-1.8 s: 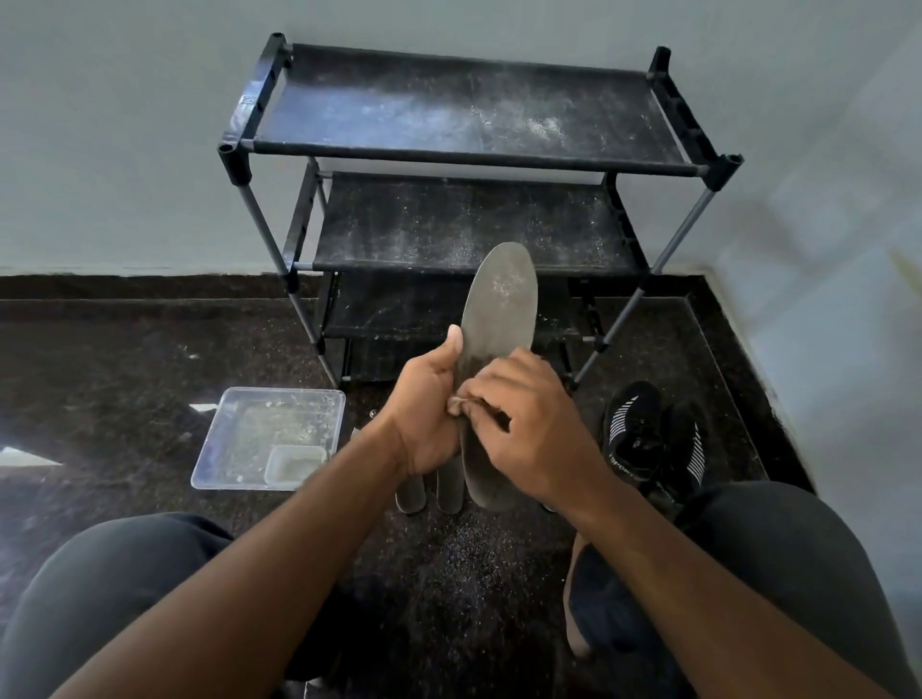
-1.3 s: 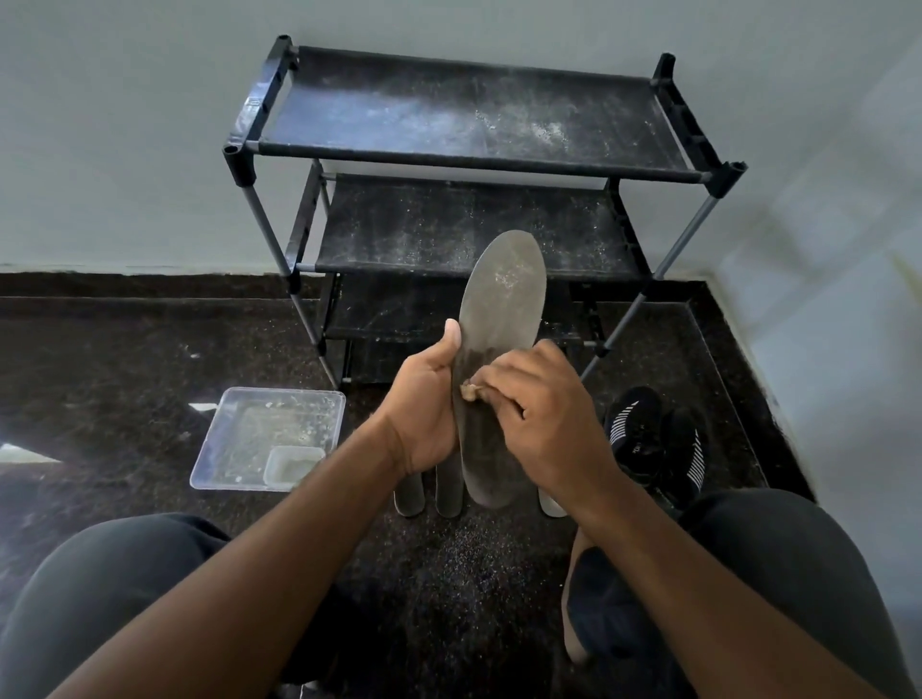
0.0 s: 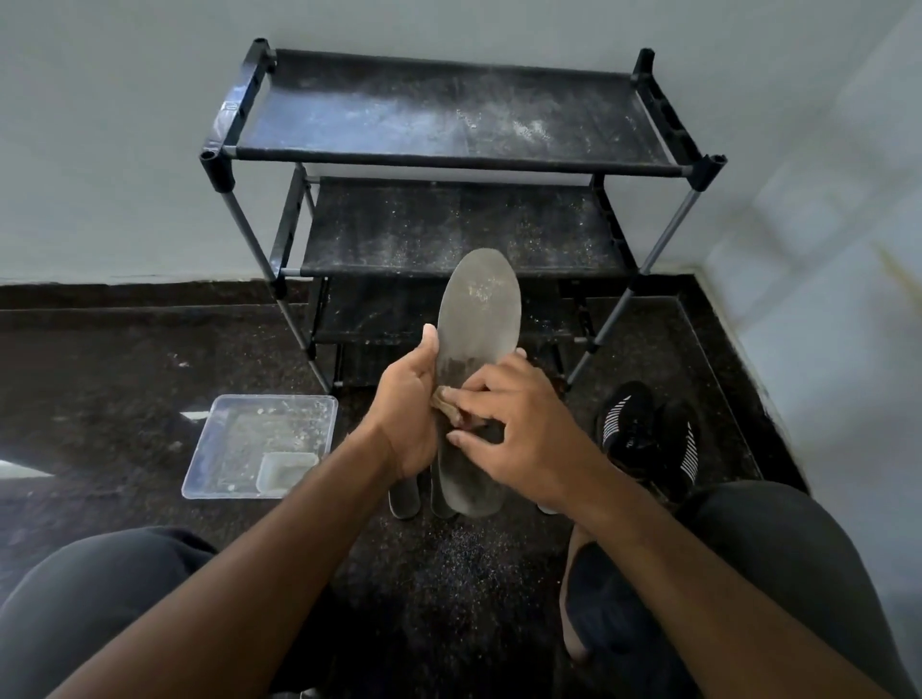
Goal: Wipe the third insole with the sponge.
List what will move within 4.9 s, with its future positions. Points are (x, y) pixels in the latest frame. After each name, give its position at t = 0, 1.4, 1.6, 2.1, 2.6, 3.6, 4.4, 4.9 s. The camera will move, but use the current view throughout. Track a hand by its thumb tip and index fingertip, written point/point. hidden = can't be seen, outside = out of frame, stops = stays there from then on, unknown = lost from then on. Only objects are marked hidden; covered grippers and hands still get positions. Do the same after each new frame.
dirty grey insole: (468, 369) (487, 411) (476, 415) (482, 407) (471, 399) (469, 388) (469, 422) (468, 426)
small beige sponge piece: (448, 408) (496, 342) (471, 367) (503, 343) (474, 369) (514, 348) (514, 345) (476, 362)
left hand: (432, 329)/(492, 353) (452, 331)/(530, 368) (454, 329)/(532, 375) (445, 331)/(520, 365) (442, 330)/(504, 372) (426, 328)/(492, 370) (448, 341)/(509, 374) (459, 347)/(514, 375)
right hand: (450, 428)/(442, 389) (506, 350)/(507, 350) (482, 371)/(480, 362) (508, 353)/(509, 352) (488, 374)/(489, 374) (512, 347)/(514, 348) (522, 349)/(521, 347) (485, 366)/(486, 361)

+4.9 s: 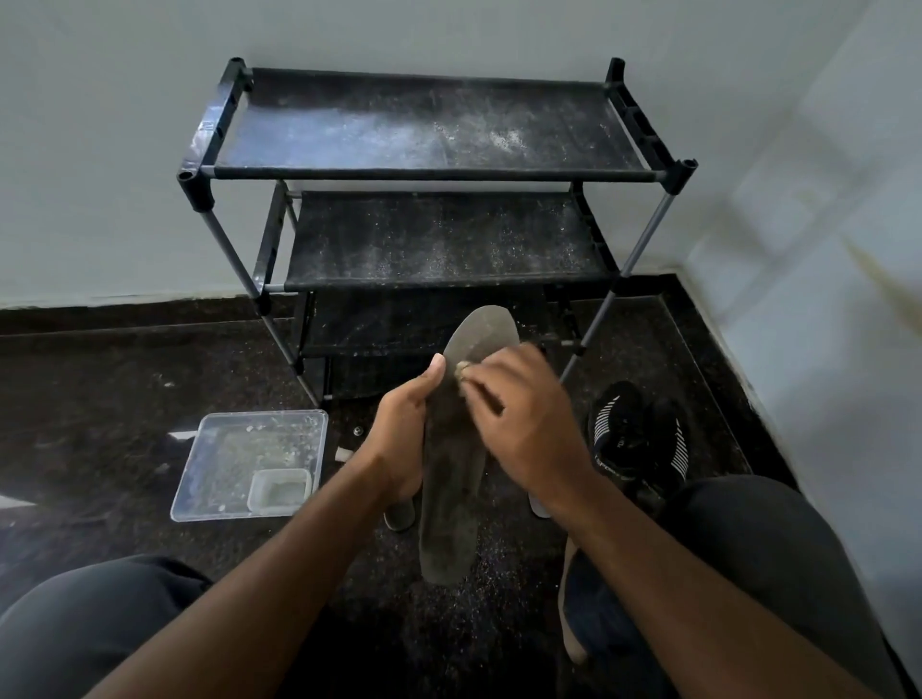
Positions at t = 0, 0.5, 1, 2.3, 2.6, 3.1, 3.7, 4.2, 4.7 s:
small beige sponge piece: (462, 370) (471, 356) (478, 354) (516, 334) (516, 336) (485, 358) (502, 347) (445, 395) (490, 347)
left hand: (445, 357)/(501, 382) (453, 365)/(499, 380) (428, 344)/(502, 361) (441, 348)/(511, 355) (438, 348)/(507, 354) (431, 346)/(502, 355) (423, 342)/(497, 356) (419, 345)/(494, 377) (435, 348)/(517, 370)
right hand: (471, 374)/(472, 369) (484, 359)/(487, 357) (491, 358)/(489, 350) (525, 332)/(527, 332) (525, 334)/(526, 336) (492, 359)/(491, 359) (509, 349)/(510, 347) (450, 402)/(447, 397) (505, 353)/(503, 335)

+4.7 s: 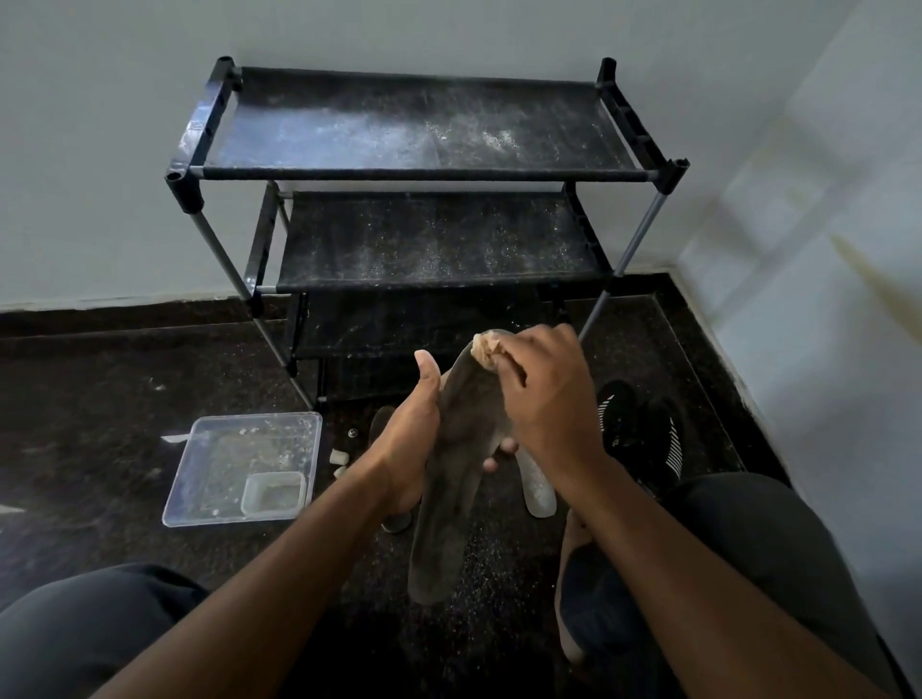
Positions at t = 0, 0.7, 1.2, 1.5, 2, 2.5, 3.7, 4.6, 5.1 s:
dirty grey insole: (457, 454) (462, 449) (454, 447) (450, 437) (457, 439) (457, 441) (477, 440) (486, 439) (460, 435)
small beige sponge piece: (484, 349) (503, 339) (478, 368) (496, 350) (482, 368) (460, 385) (489, 352) (489, 354) (451, 383)
left hand: (429, 350)/(512, 371) (432, 351)/(505, 361) (427, 348)/(487, 354) (420, 342)/(486, 366) (435, 346)/(494, 360) (413, 338)/(483, 378) (434, 350)/(491, 369) (446, 354)/(497, 366) (430, 345)/(485, 363)
right hand: (499, 355)/(498, 336) (522, 341)/(521, 330) (491, 382)/(483, 374) (503, 368)/(493, 356) (489, 373)/(487, 342) (472, 383)/(473, 384) (501, 355)/(496, 351) (492, 358)/(499, 360) (460, 393)/(461, 387)

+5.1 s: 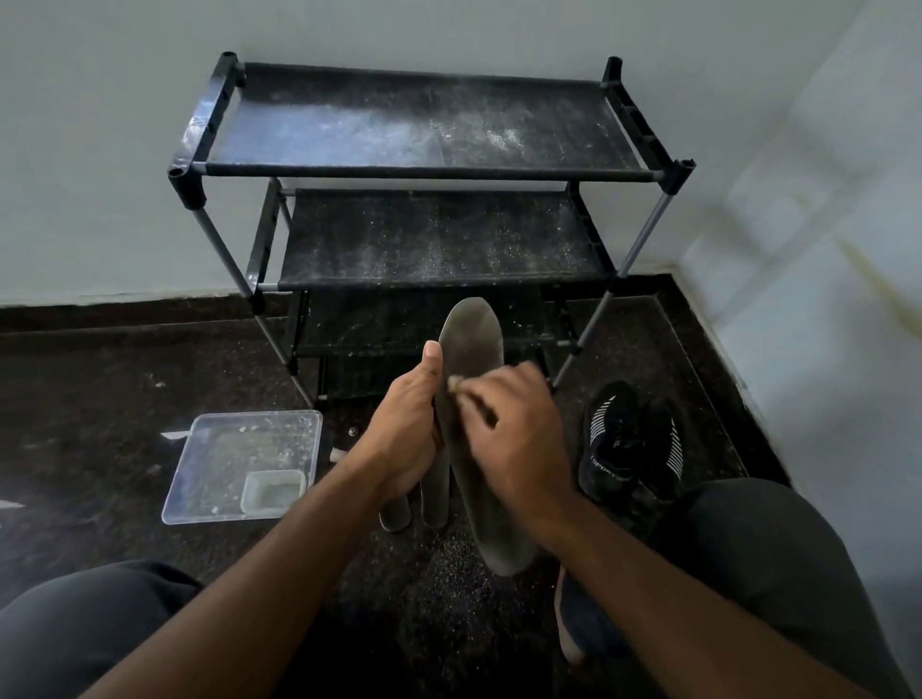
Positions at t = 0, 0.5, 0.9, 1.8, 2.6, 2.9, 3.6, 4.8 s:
dirty grey insole: (462, 435) (451, 417) (451, 408) (451, 360) (434, 361) (453, 374) (445, 349) (448, 377)
small beige sponge piece: (454, 383) (449, 388) (483, 377) (426, 396) (400, 416) (455, 358) (447, 368) (463, 366)
left hand: (433, 345)/(488, 363) (415, 337)/(469, 354) (404, 328)/(468, 351) (407, 323)/(473, 351) (392, 323)/(470, 340) (417, 332)/(489, 348) (404, 323)/(470, 338) (419, 333)/(476, 356)
right hand: (463, 393)/(464, 387) (458, 395)/(458, 389) (477, 368)/(482, 369) (441, 394)/(438, 388) (423, 416)/(414, 408) (472, 362)/(466, 351) (455, 379)/(454, 373) (466, 377)/(464, 369)

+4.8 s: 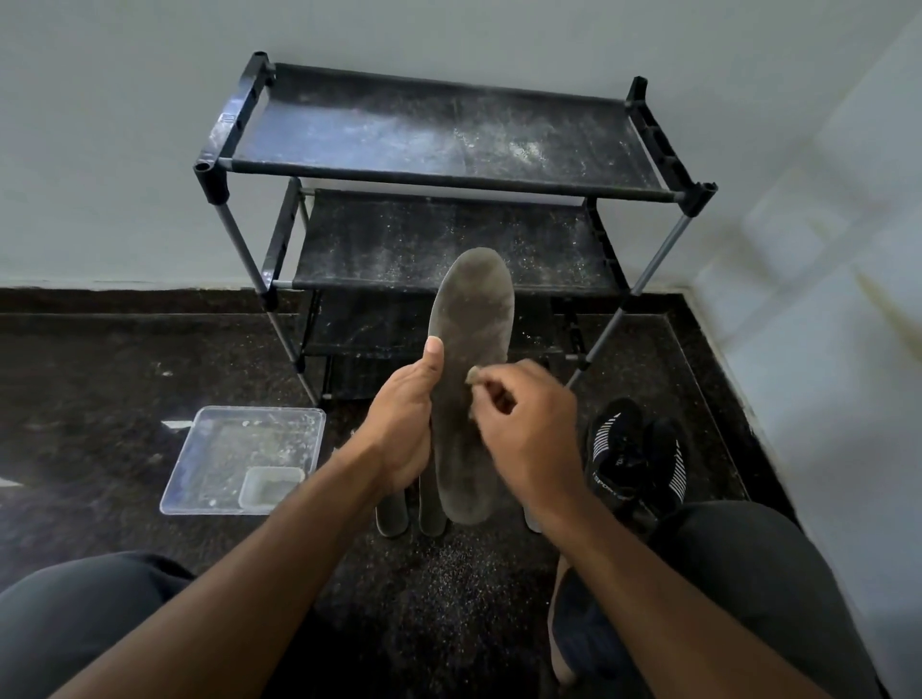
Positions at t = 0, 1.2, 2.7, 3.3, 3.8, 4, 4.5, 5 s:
dirty grey insole: (458, 386) (471, 344) (438, 288) (425, 280) (425, 301) (455, 306) (442, 303) (430, 302)
small beige sponge piece: (474, 376) (439, 407) (416, 400) (456, 385) (439, 401) (466, 371) (448, 411) (462, 394)
left hand: (432, 340)/(488, 366) (421, 338)/(485, 370) (393, 292)/(487, 302) (383, 293)/(480, 305) (391, 297)/(469, 313) (409, 299)/(481, 328) (402, 302)/(472, 339) (393, 296)/(471, 341)
right hand: (477, 387)/(475, 379) (448, 408)/(442, 404) (432, 398)/(434, 384) (463, 389)/(465, 377) (456, 395)/(456, 390) (478, 371)/(481, 367) (459, 412)/(470, 427) (472, 392)/(479, 406)

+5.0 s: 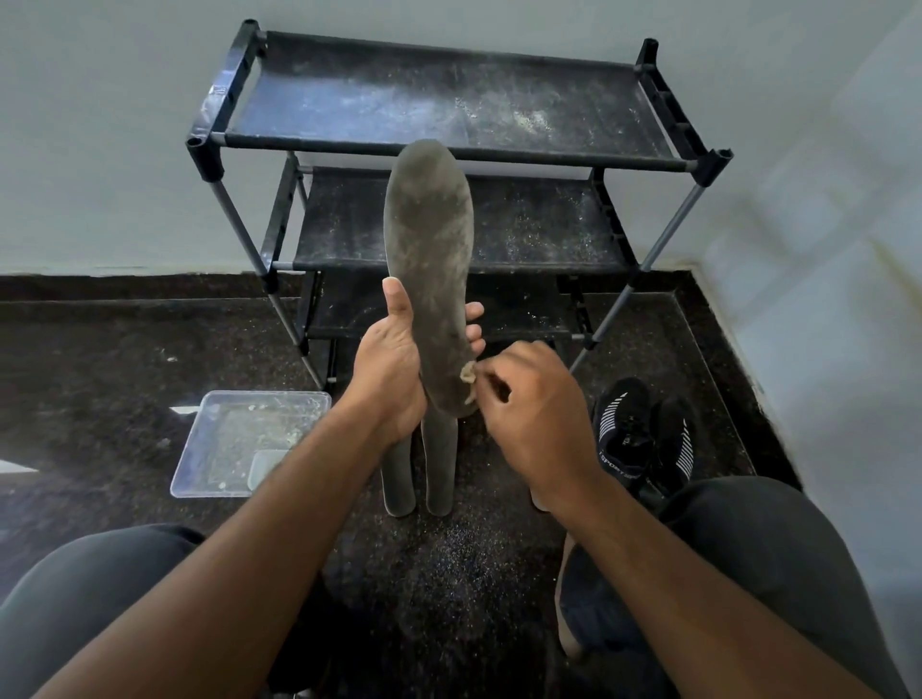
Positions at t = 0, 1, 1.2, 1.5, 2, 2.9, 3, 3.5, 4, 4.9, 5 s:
dirty grey insole: (434, 280) (492, 326) (488, 324) (483, 335) (497, 401) (485, 413) (498, 412) (494, 412) (481, 405) (481, 413) (482, 413)
small beige sponge piece: (468, 373) (512, 342) (473, 372) (475, 367) (487, 354) (478, 374) (523, 337) (513, 341) (539, 332) (531, 336) (566, 325)
left hand: (396, 273)/(476, 319) (467, 322)/(504, 338) (455, 319)/(498, 337) (442, 326)/(497, 345) (492, 366)/(533, 378) (474, 348)/(514, 362) (487, 353)/(525, 351) (484, 349)/(521, 342) (471, 342)/(509, 356) (477, 349)/(511, 363) (478, 350)/(512, 362)
right hand: (479, 371)/(486, 386) (523, 343)/(523, 350) (487, 374)/(492, 387) (481, 370)/(478, 362) (501, 357)/(498, 351) (485, 373)/(479, 375) (538, 335)/(534, 333) (526, 344)/(518, 338) (547, 330)/(545, 326) (541, 337)/(539, 332) (570, 326)/(572, 320)

